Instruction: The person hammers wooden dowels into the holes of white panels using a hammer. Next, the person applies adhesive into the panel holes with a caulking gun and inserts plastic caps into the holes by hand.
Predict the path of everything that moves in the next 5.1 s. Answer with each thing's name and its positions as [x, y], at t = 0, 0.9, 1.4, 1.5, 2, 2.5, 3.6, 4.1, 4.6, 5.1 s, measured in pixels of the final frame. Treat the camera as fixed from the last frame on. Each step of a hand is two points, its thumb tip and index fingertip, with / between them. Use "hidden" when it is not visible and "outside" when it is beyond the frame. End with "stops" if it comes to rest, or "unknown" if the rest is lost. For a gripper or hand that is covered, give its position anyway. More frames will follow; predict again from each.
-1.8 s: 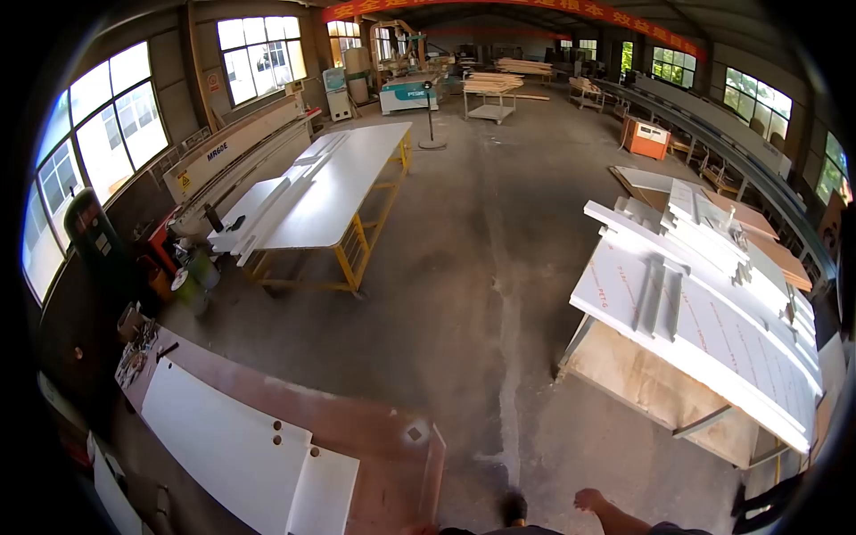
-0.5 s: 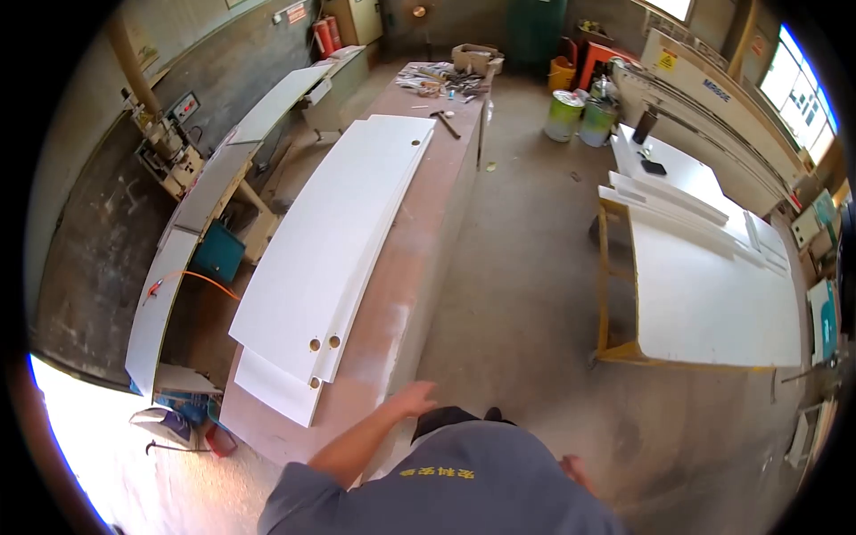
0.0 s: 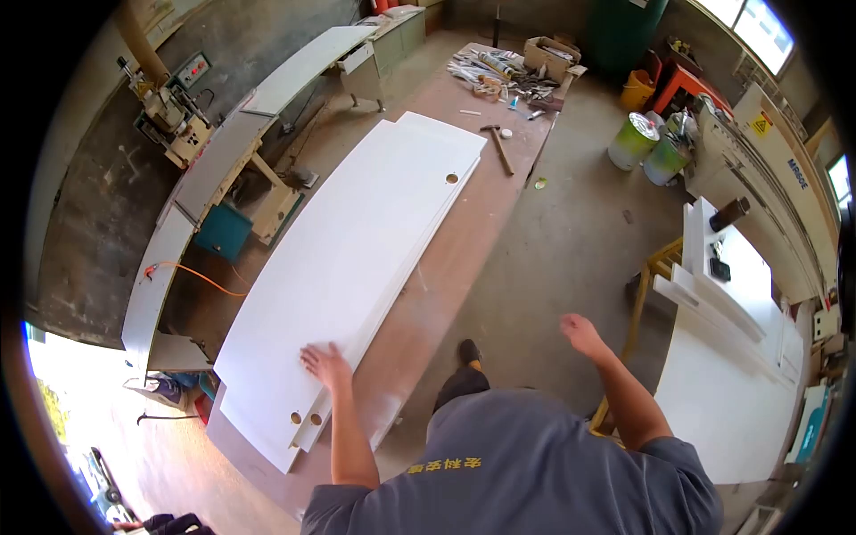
wooden-handled hammer: [500, 147] [503, 124] [485, 140] [483, 145] [479, 153] [478, 149] [476, 154] [470, 162] stops
small white plastic dowel strip: [469, 112] [474, 111] [433, 182] [442, 182] [448, 179] [448, 180] [439, 190] [441, 190] [440, 190] [401, 248]
left hand: [331, 344]/[305, 347] [470, 112]/[466, 111] [431, 178]/[428, 179] [443, 179]/[440, 180] [450, 179]/[449, 181] [450, 180]/[449, 181] [442, 189]/[440, 191] [443, 190]/[441, 191] [442, 191]/[440, 193] [440, 196]/[438, 198]
right hand: [564, 327]/[564, 322] [514, 151]/[512, 138] [511, 162]/[502, 158] [511, 168]/[500, 157] [506, 175]/[492, 164] [504, 173]/[490, 159] [502, 176]/[486, 163] [498, 181]/[481, 172] stops

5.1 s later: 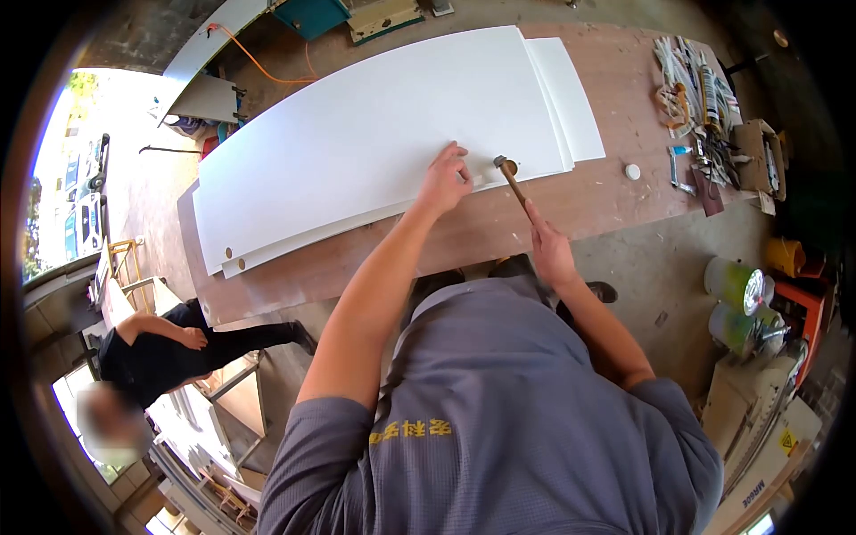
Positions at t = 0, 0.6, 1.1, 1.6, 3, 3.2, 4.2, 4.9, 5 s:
wooden-handled hammer: [516, 190] [354, 210] [245, 254] [228, 267] [222, 272] [225, 266] [222, 268] [225, 272] [230, 270]
small white plastic dowel strip: [379, 201] [277, 242] [226, 254] [228, 250] [216, 251] [217, 253] [220, 253] [213, 260] [217, 263]
left hand: [468, 181]/[463, 181] [286, 240]/[283, 240] [226, 255]/[224, 255] [228, 252]/[228, 253] [216, 254]/[216, 252] [217, 256]/[217, 254] [221, 257]/[220, 255] [215, 263]/[214, 261] [217, 265]/[216, 262]
right hand: [535, 234]/[531, 203] [375, 245]/[364, 219] [258, 273]/[253, 253] [242, 289]/[231, 270] [235, 298]/[222, 282] [239, 295]/[229, 277] [235, 294]/[223, 277] [238, 293]/[227, 278] [242, 295]/[235, 276]

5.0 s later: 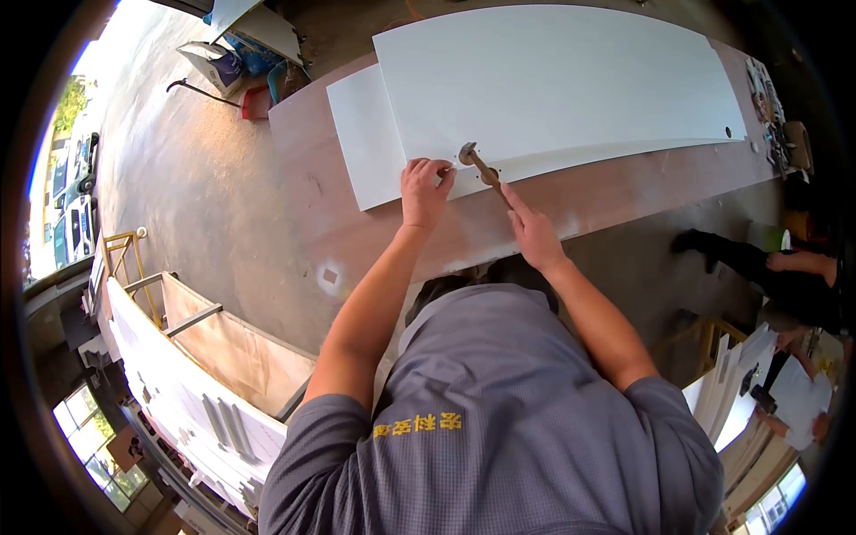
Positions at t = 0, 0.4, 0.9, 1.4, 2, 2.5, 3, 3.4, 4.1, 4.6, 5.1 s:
wooden-handled hammer: [490, 178] [527, 182] [524, 195] [523, 190] [516, 191] [499, 194] [499, 195] [500, 192] [680, 155] [686, 103] [736, 164]
long white panel with hinge holes: [578, 80] [578, 80] [578, 80] [578, 80] [578, 80] [578, 80] [578, 80] [578, 80] [566, 75] [650, 73] [670, 70]
small white plastic dowel strip: [449, 169] [491, 169] [493, 171] [492, 171] [461, 175] [465, 179] [465, 180] [463, 177] hidden hidden [700, 109]
left hand: [449, 171]/[446, 167] [490, 171]/[490, 169] [493, 174]/[492, 172] [491, 171]/[490, 169] [463, 181]/[460, 176] [468, 185]/[465, 181] [467, 186]/[463, 182] [461, 186]/[456, 181] [414, 146]/[410, 150] [589, 127]/[581, 117] [700, 109]/[700, 103]
right hand: [513, 218]/[505, 187] [538, 221]/[538, 191] [535, 236]/[538, 206] [535, 233]/[538, 204] [536, 234]/[534, 205] [520, 236]/[515, 207] [518, 235]/[513, 207] [522, 235]/[515, 208] [673, 182]/[672, 183] [693, 128]/[690, 128] [735, 181]/[735, 176]

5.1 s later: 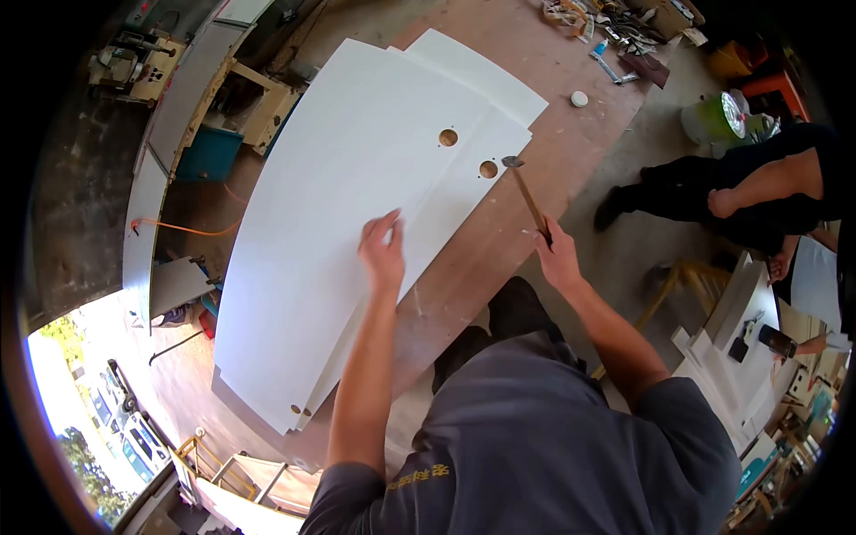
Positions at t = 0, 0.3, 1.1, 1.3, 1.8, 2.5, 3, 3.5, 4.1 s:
wooden-handled hammer: [528, 199] [528, 183] [524, 173] [524, 175] [516, 179] [503, 192] [505, 192] [510, 201] [465, 75]
small white plastic dowel strip: [399, 221] [486, 164] [487, 164] [486, 164] [470, 178] [473, 180] [473, 183] [462, 188] hidden
left hand: [397, 223]/[396, 211] [489, 165]/[487, 164] [487, 166]/[484, 166] [486, 167]/[483, 167] [470, 181]/[467, 181] [472, 183]/[469, 184] [471, 184]/[467, 184] [465, 188]/[459, 189] [288, 387]/[287, 384]
right hand: [533, 234]/[535, 218] [547, 223]/[546, 191] [541, 219]/[535, 186] [541, 219]/[535, 187] [544, 224]/[538, 191] [530, 233]/[520, 203] [529, 235]/[518, 204] [528, 237]/[520, 206] [486, 108]/[478, 95]

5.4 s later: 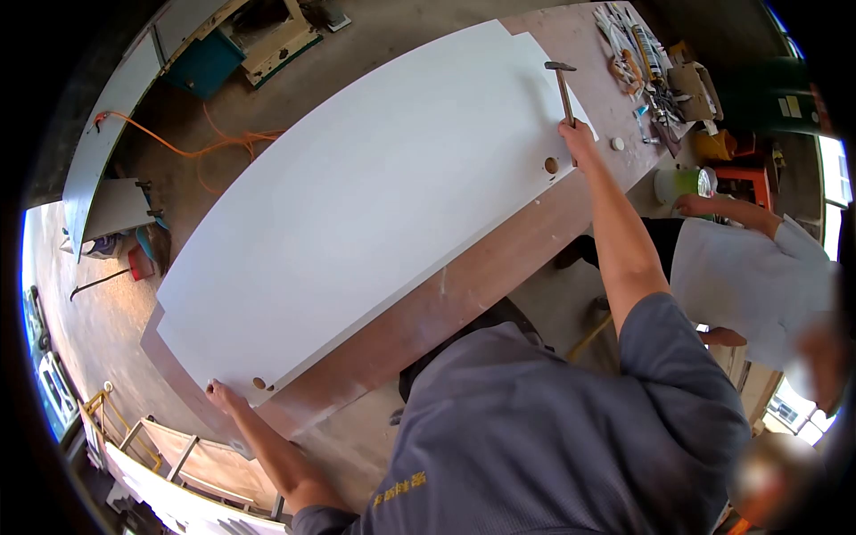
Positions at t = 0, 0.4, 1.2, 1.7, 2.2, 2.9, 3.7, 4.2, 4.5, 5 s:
wooden-handled hammer: [566, 100] [551, 84] [584, 185] [582, 195] [579, 187] [578, 185] [570, 190] [561, 194] [568, 195] [560, 199]
long white panel with hinge holes: [368, 207] [358, 187] [336, 168] stops
long white panel with hinge holes: [421, 278] [411, 255] [383, 234] stops
small white plastic dowel strip: hidden hidden hidden [557, 180] [553, 172] [553, 172] [539, 184] stops
left hand: [212, 379]/[212, 381] [202, 365]/[202, 365] [286, 284]/[284, 279] [555, 180]/[555, 184] [552, 173]/[552, 176] [551, 174]/[551, 180] [537, 184]/[536, 186] [538, 185]/[537, 187] [536, 185]/[536, 188] [533, 190]/[532, 193]
right hand: [559, 127]/[559, 130] [547, 108]/[547, 111] [577, 211]/[581, 212] [594, 224]/[594, 199] [592, 220]/[593, 195] [592, 221]/[590, 195] [585, 223]/[583, 200] [580, 227]/[575, 205] [582, 229]/[580, 204] [579, 232]/[574, 208]

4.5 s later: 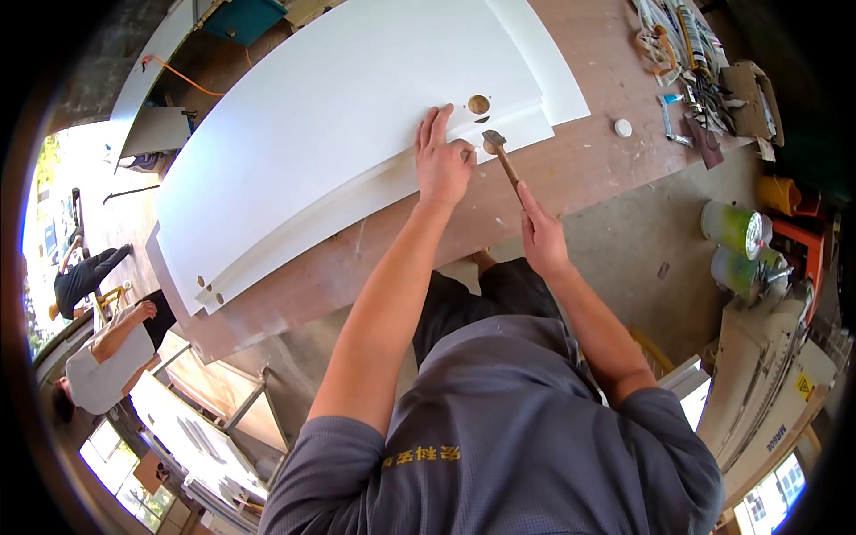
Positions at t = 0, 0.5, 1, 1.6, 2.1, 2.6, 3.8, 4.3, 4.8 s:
wooden-handled hammer: [508, 169] [499, 172] [500, 175] [242, 304] [227, 303] [226, 305] [229, 303] [226, 306] [219, 310]
small white plastic dowel strip: [475, 150] [468, 153] [310, 234] [218, 297] [218, 298] [219, 297] [212, 301] stops
left hand: [470, 152]/[469, 155] [462, 156]/[460, 159] [416, 240]/[414, 236] [217, 299]/[216, 297] [219, 300]/[218, 299] [219, 300]/[219, 299] [213, 303]/[212, 301] [215, 299]/[216, 300] [216, 313]/[209, 305]
right hand: [525, 216]/[521, 182] [522, 220]/[514, 186] [518, 220]/[511, 188] [264, 317]/[246, 304] [248, 318]/[228, 307] [248, 319]/[227, 308] [250, 319]/[231, 308] [247, 322]/[228, 311] [238, 320]/[218, 313]

